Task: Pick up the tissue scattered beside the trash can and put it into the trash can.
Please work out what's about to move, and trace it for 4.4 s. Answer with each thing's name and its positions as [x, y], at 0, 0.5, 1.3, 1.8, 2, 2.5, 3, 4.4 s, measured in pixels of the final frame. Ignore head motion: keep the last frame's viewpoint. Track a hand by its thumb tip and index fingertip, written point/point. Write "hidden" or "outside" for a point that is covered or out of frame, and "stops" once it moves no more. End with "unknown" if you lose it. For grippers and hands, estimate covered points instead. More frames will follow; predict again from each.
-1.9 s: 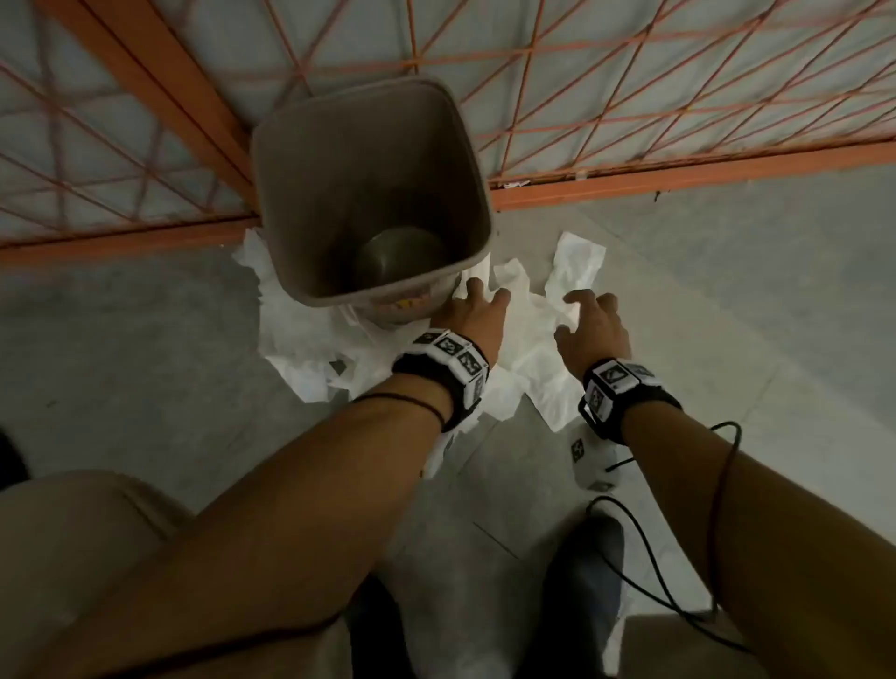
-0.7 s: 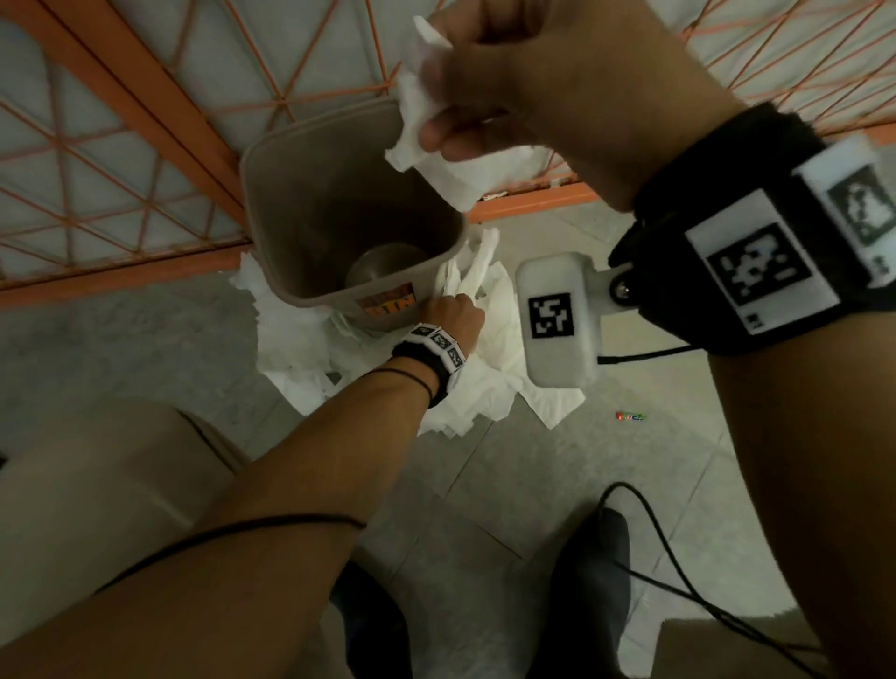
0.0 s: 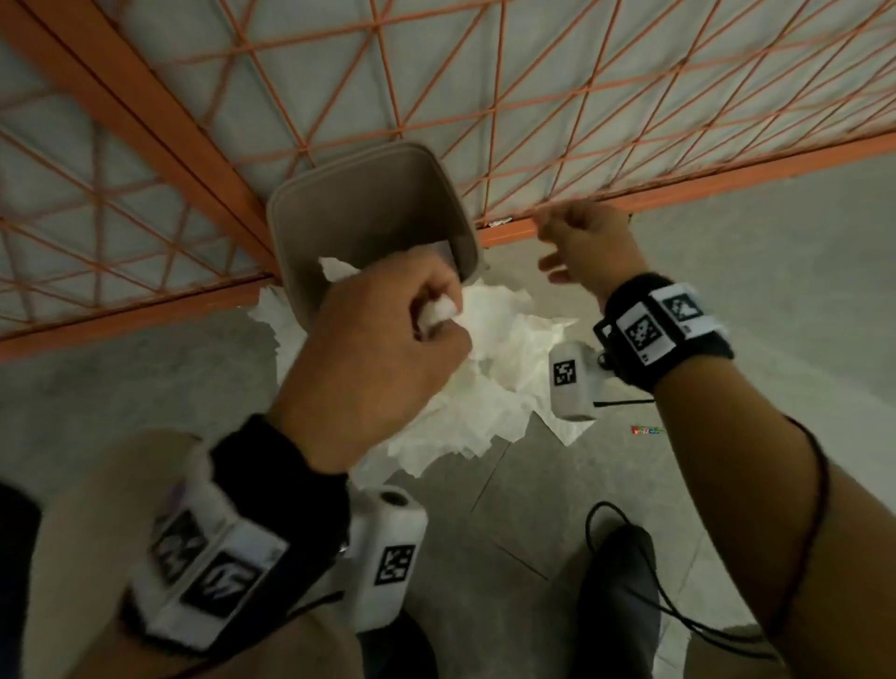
white tissue piece: [386, 263] [370, 299] [370, 299] [370, 299] [370, 299] [370, 299] [370, 299] hidden
white tissue piece: [434, 311] [385, 211] [407, 286] [407, 286] [407, 286] [407, 286] [407, 286] hidden
white tissue piece: hidden [540, 331] [570, 316] [580, 303] [601, 345] [591, 347] [551, 314] [368, 279]
left hand: [471, 328]/[466, 316] [357, 217]/[358, 215] [482, 364]/[476, 340] [472, 368]/[475, 328] [471, 360]/[467, 355] [465, 372]/[462, 374] [466, 349]/[461, 341] [415, 337]/[428, 311]
right hand: [543, 223]/[532, 225] [508, 364]/[522, 351] [582, 323]/[580, 319] [608, 309]/[587, 296] [623, 338]/[597, 336] [610, 317]/[601, 346] [596, 286]/[614, 281] [522, 191]/[516, 165]

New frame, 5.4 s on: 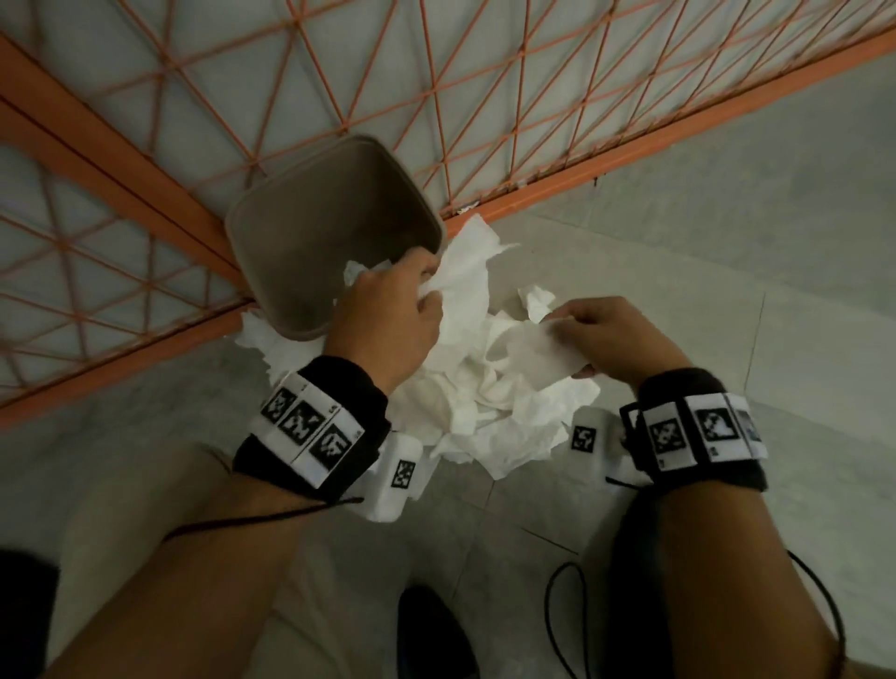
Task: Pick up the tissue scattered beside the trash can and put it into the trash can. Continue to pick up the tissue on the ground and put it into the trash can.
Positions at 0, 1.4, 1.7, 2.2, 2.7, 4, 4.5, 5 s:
white tissue piece: [465, 273] [361, 261] [361, 261] [361, 261] [361, 261] [361, 261] hidden hidden
white tissue piece: hidden [397, 377] [424, 373] [333, 259] [335, 288] [341, 282] hidden hidden
white tissue piece: hidden [536, 321] [536, 321] [553, 310] [476, 234] [388, 247] hidden hidden
large white tissue sheet: hidden hidden hidden hidden [515, 439] [515, 439] [392, 276] [372, 254]
left hand: [440, 286]/[440, 259] [453, 407]/[422, 373] [410, 383]/[420, 375] [290, 218]/[309, 219] [306, 277]/[317, 260] [479, 445]/[493, 424] [321, 287]/[327, 273] [330, 259]/[320, 214]
right hand: [561, 325]/[542, 334] [517, 258]/[503, 246] [555, 361]/[546, 336] [574, 349]/[567, 349] [507, 228]/[498, 223] [553, 393]/[536, 363] [578, 379]/[570, 378] [582, 404]/[577, 377]

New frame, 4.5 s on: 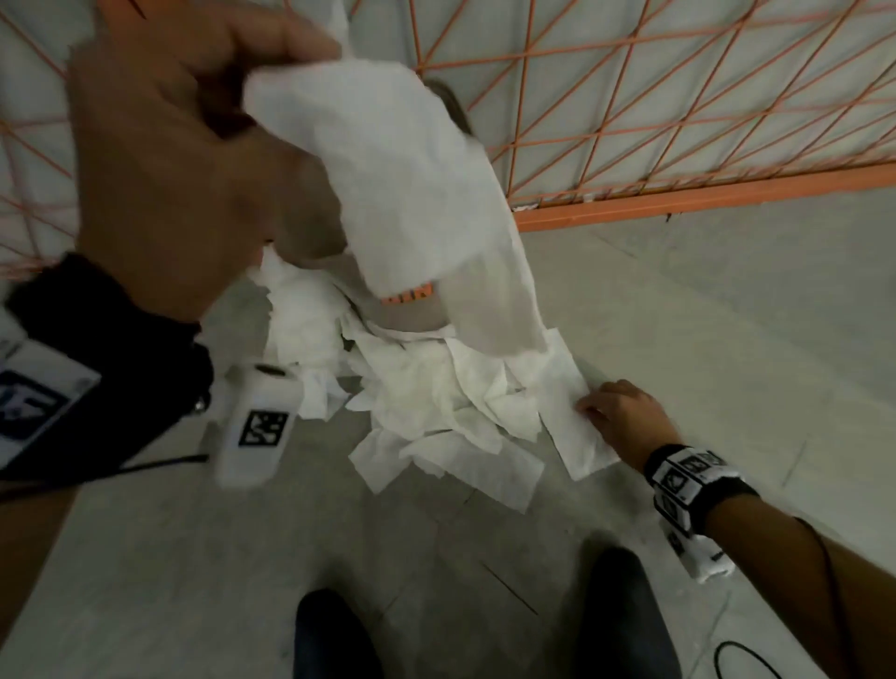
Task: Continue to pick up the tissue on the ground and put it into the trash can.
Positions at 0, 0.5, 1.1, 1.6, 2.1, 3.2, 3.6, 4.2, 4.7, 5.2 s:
large white tissue sheet: [413, 196] [406, 200] [383, 232] [383, 232] hidden hidden hidden hidden hidden hidden
long white tissue sheet: [571, 406] [571, 406] [577, 390] [571, 241] [327, 110] hidden hidden hidden hidden hidden
white tissue piece: [490, 385] [490, 385] [490, 385] [490, 385] [458, 402] hidden hidden hidden hidden hidden
small white tissue piece: hidden [529, 354] [529, 354] [529, 354] [529, 354] [529, 354] [534, 386] [300, 43] hidden hidden
white tissue piece: hidden hidden hidden hidden hidden [432, 445] [432, 445] [388, 448] [348, 265] [376, 225]
left hand: [320, 167]/[340, 172] [358, 189]/[362, 139] [451, 351]/[469, 341] [475, 399]/[500, 376] [454, 407]/[462, 393] [330, 252]/[354, 241] [409, 432]/[425, 389] [370, 446]/[363, 440] [319, 236]/[308, 224] [300, 178]/[310, 124]
right hand: [592, 417]/[584, 414] [589, 446]/[591, 415] [600, 396]/[601, 397] [654, 208]/[656, 195] [371, 56]/[366, 58] [524, 390]/[520, 359] [559, 389]/[543, 390] [390, 57]/[365, 69] [513, 166]/[484, 145] [497, 481]/[483, 447]

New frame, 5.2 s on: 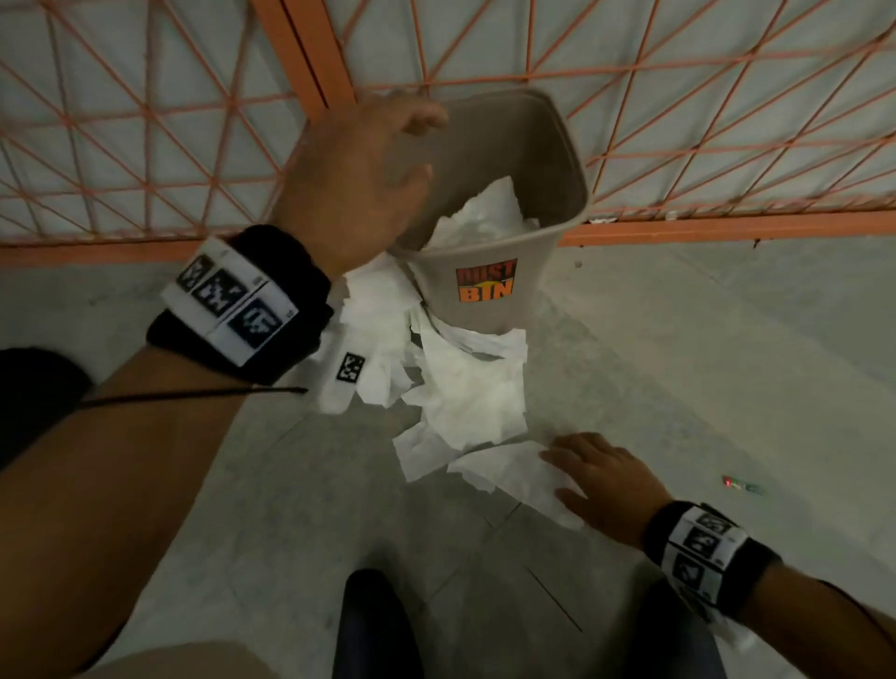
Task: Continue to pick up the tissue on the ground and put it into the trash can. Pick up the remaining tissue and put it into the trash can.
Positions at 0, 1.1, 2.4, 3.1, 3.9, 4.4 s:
long white tissue sheet: [515, 473] [570, 357] hidden hidden hidden hidden
white tissue sheet: [473, 399] [456, 398] [447, 189] [447, 189] hidden hidden
white tissue sheet: hidden hidden [457, 373] [462, 385] [373, 187] [486, 181]
white tissue sheet: hidden hidden [451, 434] [494, 421] [464, 149] [489, 215]
left hand: [423, 168]/[438, 118] [420, 400]/[429, 397] [385, 244]/[409, 222] [425, 363]/[434, 357] [301, 143]/[299, 115] [440, 193]/[478, 134]
right hand: [555, 490]/[542, 454] [608, 313]/[568, 309] [501, 423]/[483, 388] [529, 401]/[519, 401] [483, 100]/[484, 108] [616, 212]/[622, 173]

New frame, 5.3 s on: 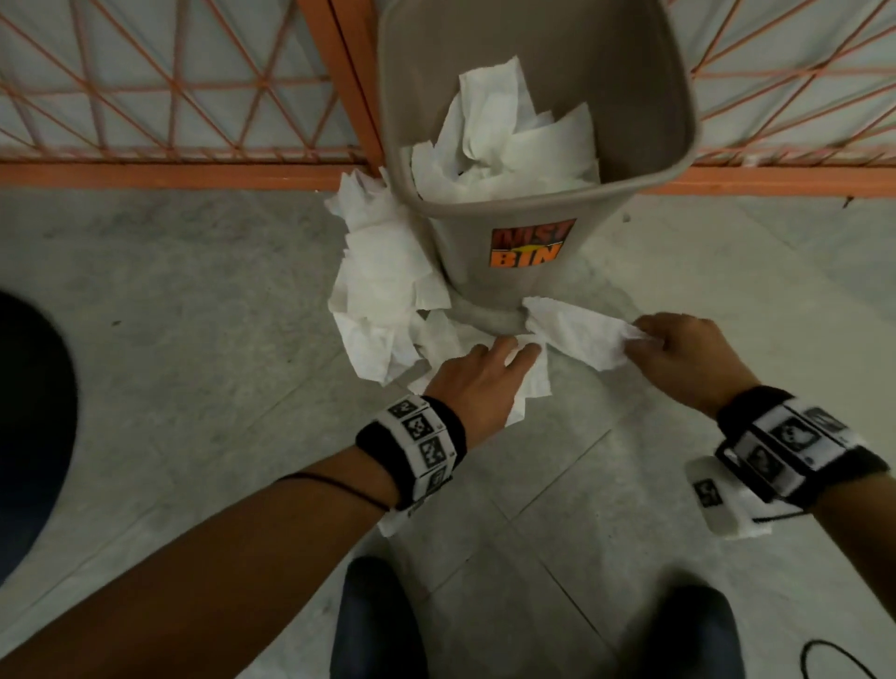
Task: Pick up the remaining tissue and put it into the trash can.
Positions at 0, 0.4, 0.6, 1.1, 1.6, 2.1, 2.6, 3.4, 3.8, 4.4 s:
narrow white tissue strip: [581, 332] [734, 358] [795, 221] [538, 151] [562, 162] hidden hidden hidden hidden hidden
white tissue sheet: [469, 350] [487, 362] [443, 358] [417, 248] [483, 79] [507, 91] [507, 91] hidden hidden hidden
folded white tissue piece: [526, 392] [526, 392] [526, 392] [526, 392] [526, 392] [526, 392] [480, 385] [571, 86] [543, 128] [543, 128]
white tissue piece: hidden hidden hidden hidden hidden [384, 283] [384, 283] [384, 283] [389, 285] [332, 244]
left hand: [499, 390]/[530, 343] [494, 366]/[503, 355] [448, 362]/[459, 344] [400, 148]/[392, 111] [467, 57]/outside [372, 315]/[366, 280] [383, 259]/[384, 254] [370, 313]/[355, 292] [384, 302]/[355, 276] [304, 230]/[293, 262]
right hand: [629, 341]/[641, 362] [686, 330]/[732, 376] [738, 122]/[717, 211] [512, 109]/[546, 97] [573, 320]/[574, 329] [504, 407]/[502, 382] [538, 389]/[541, 387] outside [620, 69]/[614, 43] [665, 212]/[645, 224]

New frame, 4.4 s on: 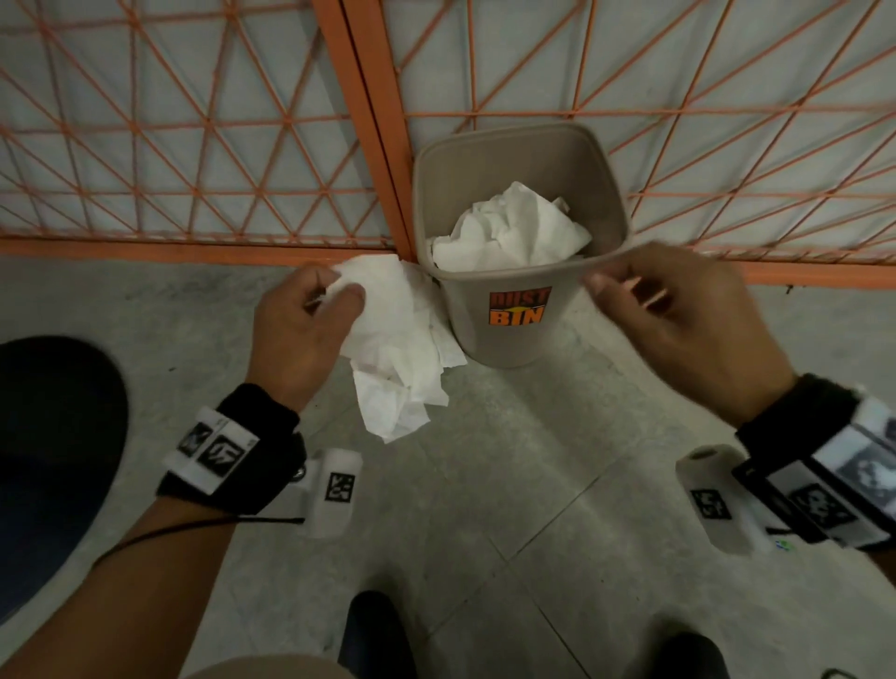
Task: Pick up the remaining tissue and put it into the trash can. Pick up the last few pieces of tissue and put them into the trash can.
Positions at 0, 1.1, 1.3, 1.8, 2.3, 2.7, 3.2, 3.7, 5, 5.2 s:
white tissue piece: [375, 297] [510, 242] [510, 242] [510, 242] [510, 242] hidden hidden hidden hidden hidden
white tissue piece: hidden [387, 302] [387, 302] [372, 299] [327, 269] [479, 127] [479, 223] hidden hidden hidden
white tissue piece: hidden hidden hidden [416, 352] [431, 345] [481, 355] [515, 103] [467, 182] hidden hidden
long white tissue sheet: hidden hidden hidden hidden hidden [427, 394] [427, 394] [427, 394] [571, 312] [592, 204]
white tissue piece: hidden hidden hidden hidden hidden hidden [381, 346] [410, 353] [497, 211] [513, 219]
left hand: [356, 287]/[347, 307] [341, 254]/[344, 240] [372, 299]/[371, 289] [368, 308]/[364, 317] [308, 278]/[319, 261] [455, 130]/[484, 112] [378, 200]/[397, 186] [410, 339]/[407, 318] [491, 165]/[516, 163] [501, 238]/[514, 204]
right hand: [597, 276]/[589, 285] [435, 463]/[407, 445] [415, 437]/[397, 413] [441, 371]/[438, 346] [442, 375]/[438, 371] [532, 331]/[523, 326] [572, 1]/outside [563, 148]/[566, 88] [644, 345]/[644, 340] [711, 210]/[710, 194]

